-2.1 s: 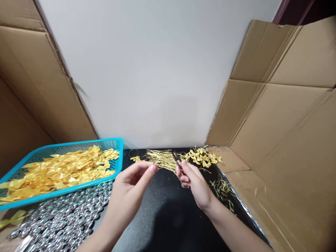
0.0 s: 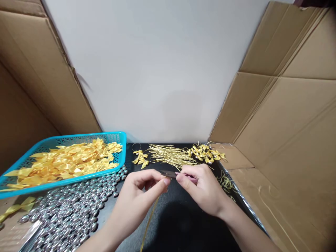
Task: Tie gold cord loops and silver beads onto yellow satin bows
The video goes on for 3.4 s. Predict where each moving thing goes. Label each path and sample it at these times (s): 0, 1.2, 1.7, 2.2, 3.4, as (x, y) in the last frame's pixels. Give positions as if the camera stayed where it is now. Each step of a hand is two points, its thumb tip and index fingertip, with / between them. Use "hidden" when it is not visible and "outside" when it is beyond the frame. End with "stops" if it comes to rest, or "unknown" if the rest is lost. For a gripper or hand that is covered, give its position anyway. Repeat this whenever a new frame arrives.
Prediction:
pink-handled thread snips: (179, 176) (188, 163) (182, 175) stops
gold twist tie: (151, 217) (158, 201) (155, 203) (154, 210) (156, 210)
left hand: (170, 180)/(166, 192) (170, 177)/(170, 181) (167, 179)/(167, 183) stops
right hand: (174, 177)/(192, 189) (181, 163)/(182, 167) (180, 177)/(181, 179) stops

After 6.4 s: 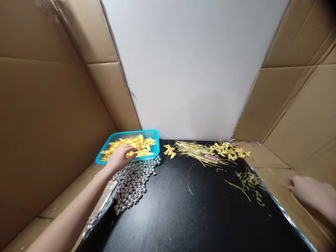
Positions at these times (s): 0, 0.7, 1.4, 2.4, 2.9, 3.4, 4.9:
yellow satin bow: hidden (147, 139) (190, 159) (193, 156) (191, 155) (194, 169) (193, 180)
left hand: (140, 151)/(140, 148) (155, 137)/(155, 133) (190, 155)/(188, 157) (195, 159)/(193, 154) (192, 158)/(191, 150) (191, 167)/(194, 169) (191, 176)/(187, 180)
right hand: (283, 178)/(295, 189) (240, 168)/(239, 167) (193, 156)/(192, 164) (200, 153)/(196, 151) (196, 161)/(201, 163) (197, 171)/(200, 174) (197, 179)/(201, 182)

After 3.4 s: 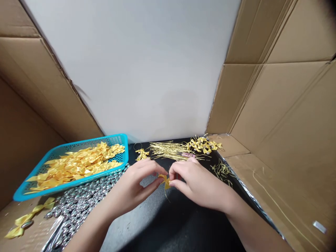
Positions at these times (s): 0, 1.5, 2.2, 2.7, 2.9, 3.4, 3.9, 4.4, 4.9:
yellow satin bow: (166, 180) (166, 192) (166, 194) (167, 189) (167, 184) (168, 172) (169, 171) (168, 171) (165, 170)
left hand: (162, 179)/(166, 180) (165, 188)/(160, 194) (169, 189)/(157, 195) (168, 180)/(159, 190) (167, 177)/(159, 185) (165, 172)/(164, 171) (164, 170)/(164, 171) (169, 173)/(169, 170) (166, 167)/(163, 172)
right hand: (170, 182)/(173, 185) (171, 190)/(176, 192) (170, 197)/(179, 192) (171, 192)/(179, 188) (171, 186)/(177, 181) (171, 172)/(174, 168) (173, 164)/(171, 163) (169, 172)/(173, 177) (168, 172)/(173, 177)

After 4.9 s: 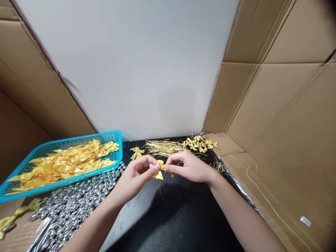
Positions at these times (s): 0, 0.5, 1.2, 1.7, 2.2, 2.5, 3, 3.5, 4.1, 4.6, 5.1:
yellow satin bow: (160, 169) (163, 166) (166, 194) (170, 201) (167, 195) (167, 196) (168, 201) (169, 204) (170, 214) (167, 199) (170, 207)
gold cord with needle: (266, 195) (266, 195) (266, 195) (278, 210) (201, 180) (210, 206) (207, 202) (210, 203) (212, 206) (211, 202) (210, 204)
left hand: (161, 166)/(157, 171) (162, 164)/(159, 170) (169, 191)/(165, 201) (173, 199)/(171, 204) (168, 197)/(168, 195) (165, 196)/(166, 186) (165, 204)/(173, 196) (165, 202)/(167, 197) (167, 208)/(172, 207) (165, 200)/(161, 207) (172, 207)/(169, 219)
right hand: (163, 171)/(168, 176) (162, 173)/(168, 177) (252, 156)/(250, 159) (240, 165)/(241, 159) (202, 182)/(202, 188) (175, 198)/(173, 202) (179, 205)/(175, 209) (174, 211)/(169, 213) (171, 214)/(171, 222) (181, 195)/(180, 201) (178, 204)/(174, 209)

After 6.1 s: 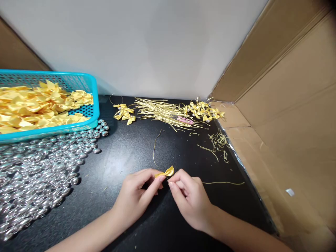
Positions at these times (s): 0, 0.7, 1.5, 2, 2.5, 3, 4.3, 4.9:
yellow satin bow: (165, 173) (166, 173) (166, 173) (166, 174) (167, 178) (168, 179) (165, 176) (168, 181)
left hand: (163, 179)/(165, 184) (163, 179)/(165, 184) (162, 179)/(165, 183) (162, 180)/(166, 183) (160, 185)/(165, 184) (160, 185)/(166, 181) (160, 182)/(161, 188) (160, 190)/(165, 192)

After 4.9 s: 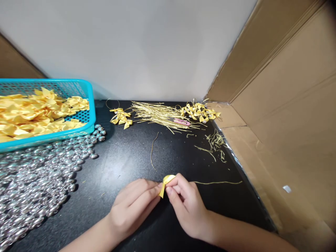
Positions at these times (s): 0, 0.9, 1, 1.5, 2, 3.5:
gold cord with needle: (209, 183) (211, 184) (211, 184) (216, 184) (216, 184) (217, 173)
left hand: (158, 193)/(163, 194) (159, 186)/(162, 191) (159, 187)/(163, 192) (161, 190)/(167, 193) (160, 191)/(165, 191) (160, 185)/(162, 192)
right hand: (168, 189)/(168, 197) (164, 185)/(173, 187) (166, 183)/(171, 180) (163, 184)/(166, 186) (164, 182)/(165, 179) (283, 117)/(276, 119)

